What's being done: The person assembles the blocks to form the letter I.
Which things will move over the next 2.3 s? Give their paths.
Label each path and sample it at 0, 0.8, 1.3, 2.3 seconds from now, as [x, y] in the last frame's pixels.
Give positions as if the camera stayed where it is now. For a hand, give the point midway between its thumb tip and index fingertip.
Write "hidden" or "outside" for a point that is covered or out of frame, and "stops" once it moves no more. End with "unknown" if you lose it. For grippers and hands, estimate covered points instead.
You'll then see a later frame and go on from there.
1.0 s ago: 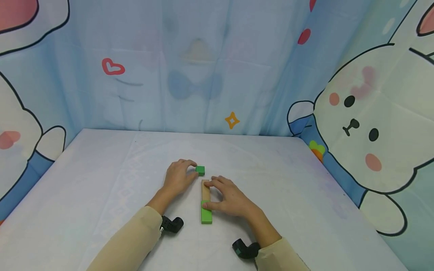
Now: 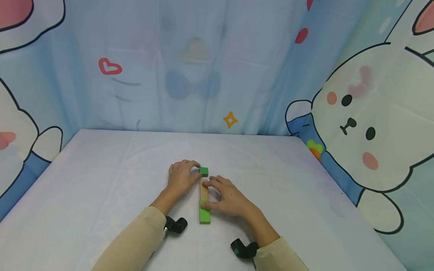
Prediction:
left hand: [214, 169] [213, 170] [212, 169] [205, 177]

